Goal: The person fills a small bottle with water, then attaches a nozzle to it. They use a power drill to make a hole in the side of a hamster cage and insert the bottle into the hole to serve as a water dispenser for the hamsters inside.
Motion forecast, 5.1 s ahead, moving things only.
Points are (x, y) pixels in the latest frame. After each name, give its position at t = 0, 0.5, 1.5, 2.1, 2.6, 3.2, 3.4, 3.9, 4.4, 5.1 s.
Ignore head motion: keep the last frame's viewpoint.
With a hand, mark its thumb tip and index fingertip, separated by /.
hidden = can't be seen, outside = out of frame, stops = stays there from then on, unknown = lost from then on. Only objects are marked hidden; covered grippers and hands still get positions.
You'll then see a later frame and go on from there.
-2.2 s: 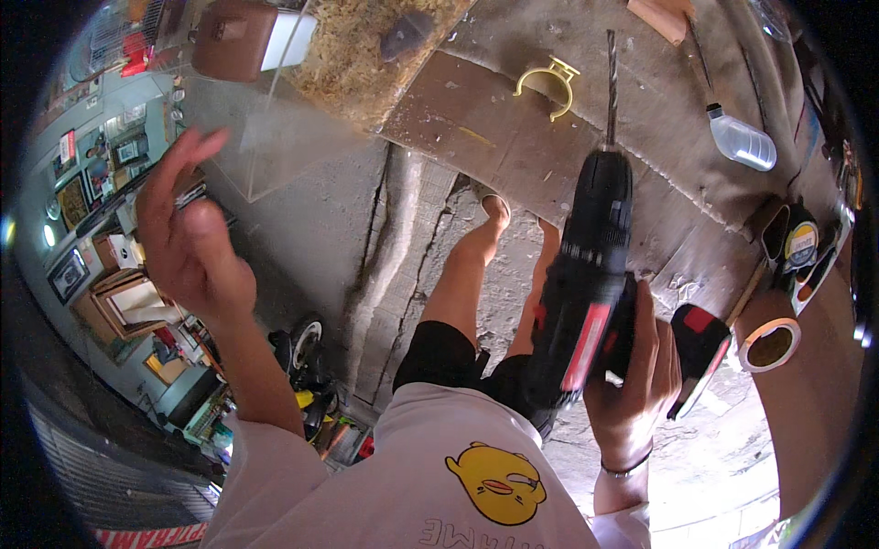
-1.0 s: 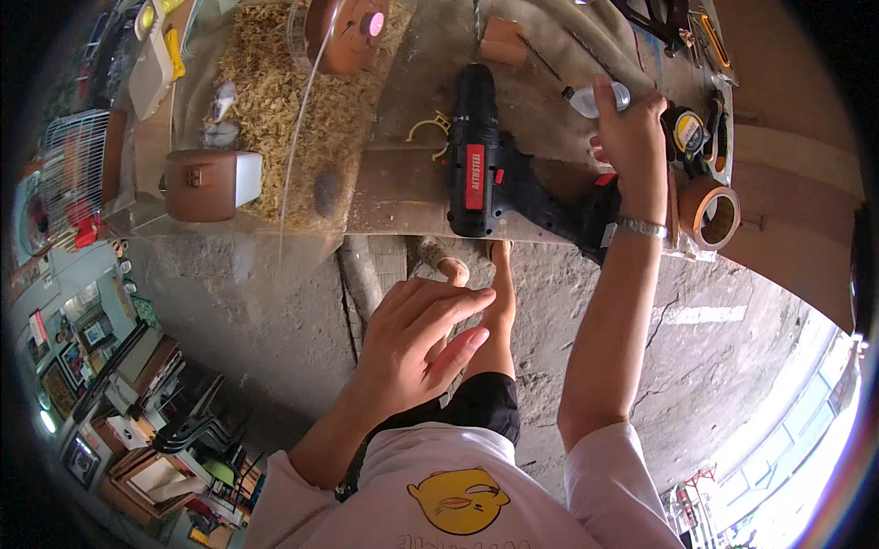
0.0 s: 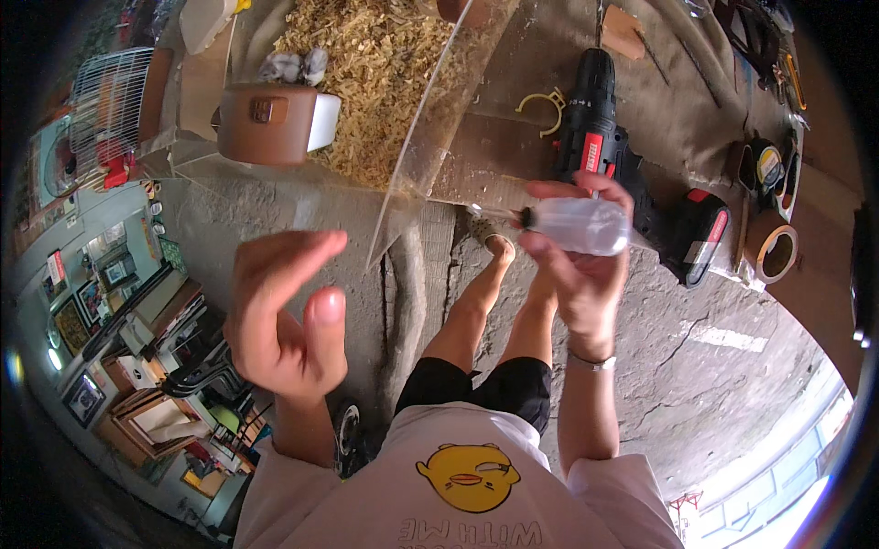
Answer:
small clear plastic water bottle with nozzle: (577, 225) (514, 225) (518, 230) (523, 227) (533, 228) (537, 230) (524, 230) (510, 244) (482, 242) (514, 232)
left hand: (334, 284)/(321, 241) (380, 261)/(365, 223) (396, 256)/(395, 220) (407, 262)/(407, 222) (422, 255)/(406, 221) (422, 258)/(407, 221) (410, 266)/(406, 229) (397, 257)/(391, 229) (387, 249)/(378, 225) (410, 251)/(399, 214)
right hand: (520, 240)/(578, 181) (461, 222)/(508, 188) (466, 207)/(489, 186) (473, 205)/(494, 187) (484, 211)/(510, 191) (488, 214)/(514, 195) (474, 214)/(504, 193) (458, 213)/(487, 198) (449, 212)/(469, 191) (468, 230)/(502, 180)

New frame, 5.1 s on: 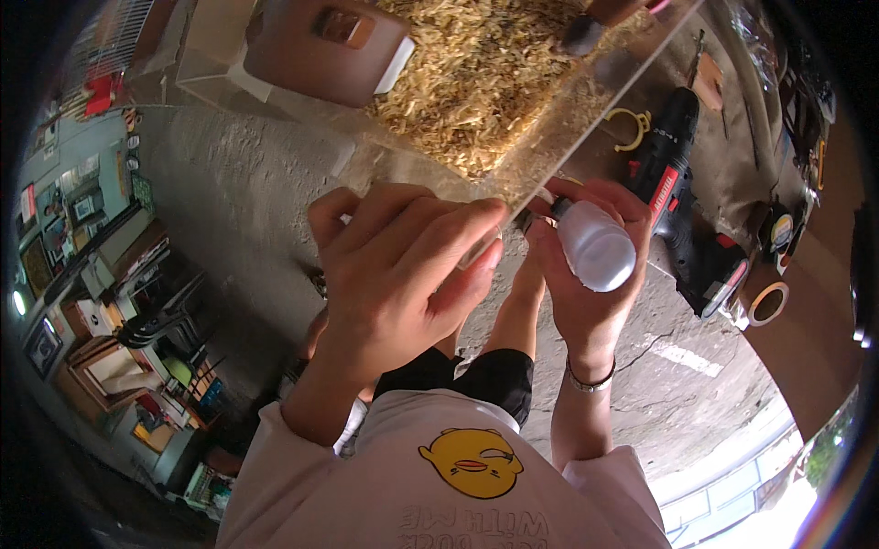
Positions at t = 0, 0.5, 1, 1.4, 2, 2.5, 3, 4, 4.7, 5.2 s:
small clear plastic water bottle with nozzle: (593, 244) (613, 245) (632, 245) (620, 233) (611, 186) (611, 169) (614, 210) (613, 220) (613, 221) (601, 231)
left hand: (485, 243)/(496, 201) (508, 278)/(506, 249) (565, 216)/(558, 171) (544, 182)/(542, 150) (514, 173)/(531, 120) (512, 169)/(533, 126) (512, 162)/(544, 139) (517, 166)/(562, 144) (524, 163)/(563, 139) (529, 158)/(562, 137)
right hand: (537, 228)/(587, 187) (558, 243)/(600, 190) (567, 261)/(606, 202) (556, 255)/(589, 184) (552, 233)/(566, 180) (548, 223)/(552, 167) (556, 243)/(569, 158) (569, 254)/(584, 164) (594, 171)/(576, 216) (581, 174)/(565, 217)

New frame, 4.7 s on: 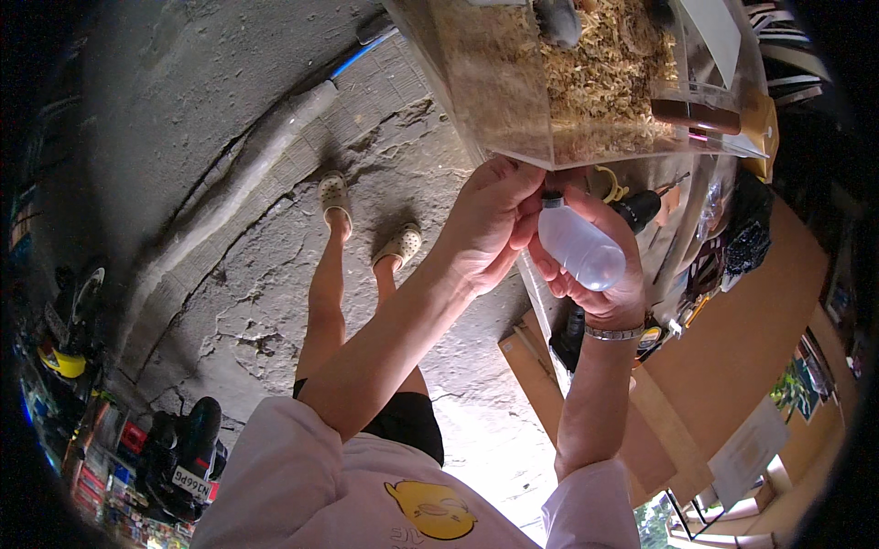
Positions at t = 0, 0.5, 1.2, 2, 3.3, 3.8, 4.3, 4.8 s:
small clear plastic water bottle with nozzle: (578, 246) (561, 248) (559, 244) (553, 243) (548, 246) (558, 233) (558, 221) (536, 239)
left hand: (531, 152)/(564, 161) (543, 150)/(571, 158) (529, 155)/(553, 165) (506, 176)/(505, 143) (517, 227)/(519, 161) (498, 219)/(520, 168) (513, 202)/(520, 156) (503, 207)/(519, 168)
right hand: (599, 196)/(554, 222) (577, 193)/(536, 219) (566, 182)/(528, 181) (550, 174)/(517, 197) (547, 178)/(513, 196) (554, 171)/(525, 178) (567, 177)/(521, 162) (545, 190)/(499, 185)

